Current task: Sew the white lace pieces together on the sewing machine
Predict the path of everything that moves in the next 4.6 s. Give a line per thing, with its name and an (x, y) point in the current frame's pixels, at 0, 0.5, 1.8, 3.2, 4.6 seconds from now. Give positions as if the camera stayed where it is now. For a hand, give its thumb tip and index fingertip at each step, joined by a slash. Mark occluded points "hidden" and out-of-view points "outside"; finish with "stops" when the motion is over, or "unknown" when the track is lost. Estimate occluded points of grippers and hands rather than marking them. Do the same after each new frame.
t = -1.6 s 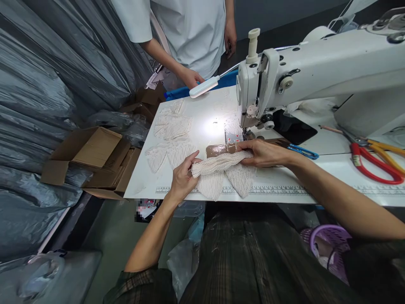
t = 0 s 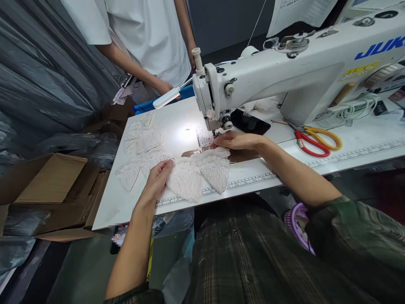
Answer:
left hand: (175, 160)/(176, 161) (181, 170)/(175, 156) (181, 181)/(177, 165) (181, 182)/(177, 165) (180, 177)/(174, 162)
right hand: (212, 142)/(213, 151) (216, 163)/(211, 158) (218, 166)/(208, 159) (214, 162)/(209, 159) (211, 162)/(203, 158)

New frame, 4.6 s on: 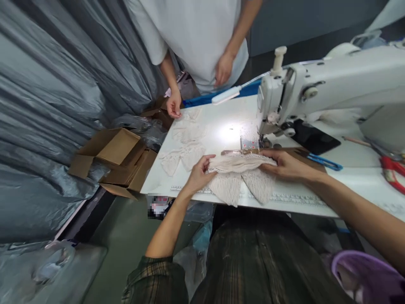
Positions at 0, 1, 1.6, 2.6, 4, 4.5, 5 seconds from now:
stack of white lace garment pieces: (240, 173) (286, 171) outside outside outside stops
left hand: (220, 175)/(216, 160) (281, 159)/(266, 145) outside outside unknown
right hand: (257, 170)/(247, 164) (340, 169)/(329, 165) outside outside (334, 226)/(323, 220) (285, 203)/(279, 200) (270, 172)/(262, 164)

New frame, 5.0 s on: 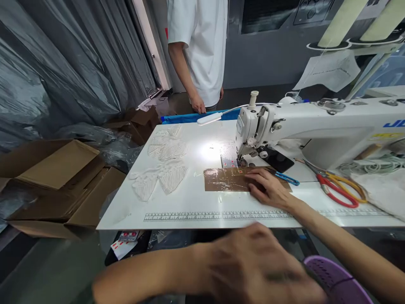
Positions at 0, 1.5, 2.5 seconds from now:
left hand: outside/(297, 287) (174, 171)/(172, 175) (26, 186)/(41, 184)
right hand: (251, 187)/(244, 179) (262, 185)/(260, 180) (181, 188)/(173, 175)

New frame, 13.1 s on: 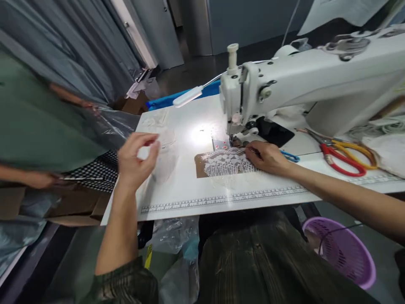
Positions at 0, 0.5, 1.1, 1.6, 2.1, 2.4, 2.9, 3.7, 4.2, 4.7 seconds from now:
white scalloped lace strip: (228, 162) (230, 161) (240, 158) (224, 160) stops
left hand: (160, 145)/(161, 139) (212, 129)/(210, 127) (231, 170)/(231, 158) (226, 162)/(219, 151) (223, 157)/(215, 147) (224, 159)/(216, 147) (224, 161)/(214, 147) (223, 163)/(213, 148) stops
right hand: (248, 152)/(244, 153) (248, 155)/(241, 150) (254, 146)/(256, 146) (235, 151)/(231, 151) (239, 158)/(231, 151) (240, 159)/(231, 154) (240, 160)/(229, 153) (242, 158)/(232, 152) stops

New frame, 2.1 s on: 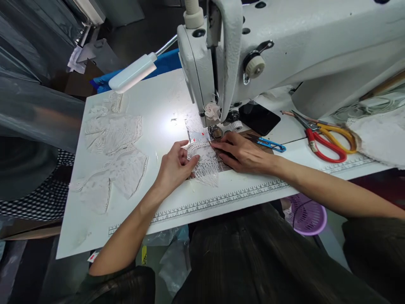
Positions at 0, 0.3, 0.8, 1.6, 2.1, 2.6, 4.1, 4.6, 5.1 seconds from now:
white scalloped lace strip: (204, 161) (205, 163) (204, 162) (203, 162) (204, 162) (204, 162) (212, 165) (209, 161) (208, 158)
left hand: (202, 157)/(191, 143) (203, 160)/(192, 143) (203, 163)/(190, 143) (202, 164)/(190, 145) (202, 167)/(191, 146) (202, 166)/(192, 147) (211, 161)/(213, 151) (210, 157)/(212, 143) (210, 153)/(214, 139)
right hand: (221, 157)/(210, 148) (222, 157)/(212, 151) (222, 159)/(209, 151) (224, 156)/(213, 149) (224, 157)/(210, 149) (227, 155)/(213, 149) (224, 165)/(212, 162) (223, 161)/(211, 157) (224, 158)/(212, 154)

